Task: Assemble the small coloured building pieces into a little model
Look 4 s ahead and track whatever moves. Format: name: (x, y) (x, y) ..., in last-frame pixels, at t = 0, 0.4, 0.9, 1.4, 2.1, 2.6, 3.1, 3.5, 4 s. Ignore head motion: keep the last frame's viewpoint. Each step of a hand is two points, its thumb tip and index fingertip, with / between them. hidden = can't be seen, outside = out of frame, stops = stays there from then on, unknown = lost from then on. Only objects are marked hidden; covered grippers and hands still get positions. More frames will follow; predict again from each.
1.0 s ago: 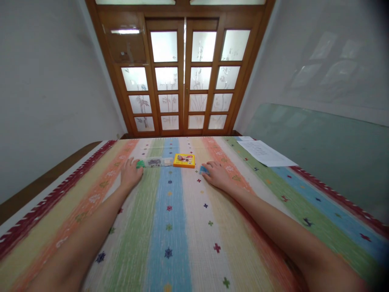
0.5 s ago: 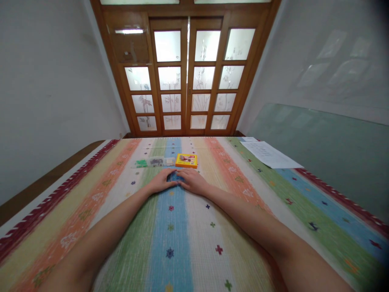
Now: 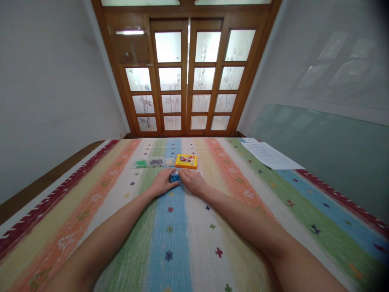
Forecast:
clear plastic box for blue pieces: (174, 177) (178, 175) (181, 175) (178, 172) (175, 173) (177, 171) (179, 171) (204, 159) (203, 163)
blue building pieces: (174, 178) (177, 177) (183, 176) (179, 175) (177, 176) (177, 180) stops
left hand: (179, 184)/(178, 170) (177, 183)/(177, 165) (175, 181)/(174, 162) (173, 178)/(172, 161) (169, 175)/(173, 163) (170, 176)/(173, 164) (178, 179)/(180, 171) (181, 187)/(181, 173) (183, 181)/(185, 179)
right hand: (182, 178)/(179, 176) (186, 174)/(183, 170) (188, 172)/(183, 166) (188, 172)/(183, 164) (189, 175)/(181, 167) (190, 173)/(182, 166) (180, 180)/(180, 162) (208, 160)/(208, 153) (211, 170)/(208, 162)

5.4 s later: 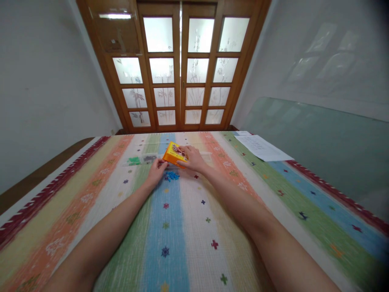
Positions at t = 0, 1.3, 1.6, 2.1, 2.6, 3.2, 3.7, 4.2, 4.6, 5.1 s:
yellow box with picture lid: (175, 154) (169, 153) (164, 150) (171, 153) (179, 151) (178, 156) stops
right hand: (177, 162)/(179, 148) (187, 155)/(183, 154) (183, 161)/(180, 154) (173, 169)/(174, 152) (183, 156)/(181, 149) (186, 158)/(182, 154) (197, 162)/(196, 153) (192, 157)/(191, 152) (166, 162)/(164, 155) (172, 167)/(170, 158)

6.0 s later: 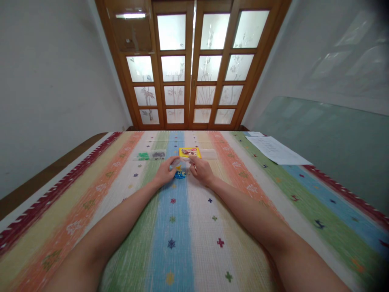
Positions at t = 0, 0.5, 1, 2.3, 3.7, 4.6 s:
small clear plastic box: (182, 164) (182, 167) (178, 162) (172, 155) stops
clear plastic box for dark pieces: (158, 155) (158, 155) (158, 155) (158, 159) (179, 163) (177, 155)
left hand: (173, 170)/(180, 159) (170, 168)/(182, 160) (180, 166)/(178, 159) (159, 163)/(157, 155) (179, 166)/(176, 149) (174, 161)/(174, 154)
right hand: (191, 165)/(187, 159) (191, 167)/(185, 162) (181, 167)/(179, 159) (180, 166)/(177, 164) (190, 161)/(186, 156) (193, 163)/(189, 155)

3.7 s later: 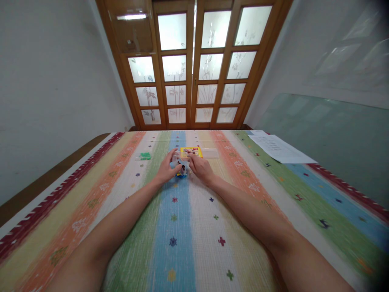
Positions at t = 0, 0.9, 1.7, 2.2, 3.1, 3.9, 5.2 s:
clear plastic box for dark pieces: (181, 162) (178, 155) (165, 150) (163, 151) stops
clear plastic box for green pieces: (145, 156) (145, 156) (145, 156) (145, 156) (145, 156) (141, 157) (178, 163)
green building pieces: (145, 156) (145, 156) (145, 156) (145, 156) (145, 156) (142, 157) (176, 162)
left hand: (181, 165)/(178, 149) (175, 161)/(176, 153) (164, 152)/(157, 145) unknown
right hand: (192, 160)/(188, 155) (195, 163)/(190, 155) (187, 164)/(184, 155) (188, 163)/(185, 156) (199, 160)/(199, 153) (196, 159)/(191, 154) (187, 162)/(186, 162)

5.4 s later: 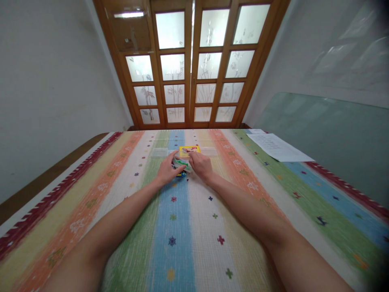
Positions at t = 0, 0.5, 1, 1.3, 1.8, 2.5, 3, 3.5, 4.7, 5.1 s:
clear plastic box for green pieces: (181, 162) (179, 155) (179, 158) (174, 154) (175, 156) (168, 153) (146, 147) (157, 148) stops
left hand: (184, 166)/(178, 151) (174, 161)/(175, 150) (171, 162)/(179, 156) (170, 157)/(172, 151) (170, 152)/(175, 149) (166, 154)/(162, 148) (147, 149)/(139, 146) (153, 150)/(148, 151) (154, 152)/(152, 147) (154, 153)/(152, 148)
right hand: (190, 157)/(188, 155) (195, 157)/(191, 152) (197, 158)/(192, 154) (194, 158)/(189, 153) (183, 167)/(179, 154) (184, 166)/(180, 155) (198, 154)/(198, 148) (205, 154)/(206, 150) stops

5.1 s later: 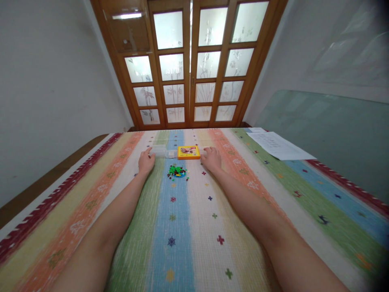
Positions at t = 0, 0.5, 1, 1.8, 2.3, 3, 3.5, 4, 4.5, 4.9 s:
clear plastic box for blue pieces: (205, 151) (206, 151) (198, 152) (195, 151) (195, 151) (188, 151) (184, 151) stops
yellow box with picture lid: (189, 152) (189, 152) (180, 153) (179, 152) (178, 151) (171, 151) (166, 151) (165, 150) stops
small clear plastic box: (171, 153) (171, 153) (164, 154) (163, 153) (162, 153) hidden hidden hidden hidden hidden
clear plastic box for dark pieces: (159, 152) (159, 152) (152, 153) (149, 152) (149, 152) (142, 151) (140, 152) (139, 151) stops
clear plastic box for green pieces: (158, 148) (158, 148) (151, 150) (148, 149) (148, 149) (142, 148) (139, 148) (138, 147) stops
left hand: (154, 154)/(151, 148) (154, 155)/(150, 148) (159, 156)/(162, 152) (169, 165)/(173, 159) (168, 164)/(172, 158) (165, 161)/(167, 158) (167, 161)/(171, 156) (178, 160)/(181, 154) (177, 158)/(181, 153) (175, 158)/(178, 153)
right hand: (204, 155)/(205, 150) (203, 155)/(205, 150) (198, 157)/(198, 151) (198, 157)/(198, 153) (199, 157)/(199, 153) (191, 161)/(190, 152) (188, 160)/(186, 152) (193, 155)/(191, 151) stops

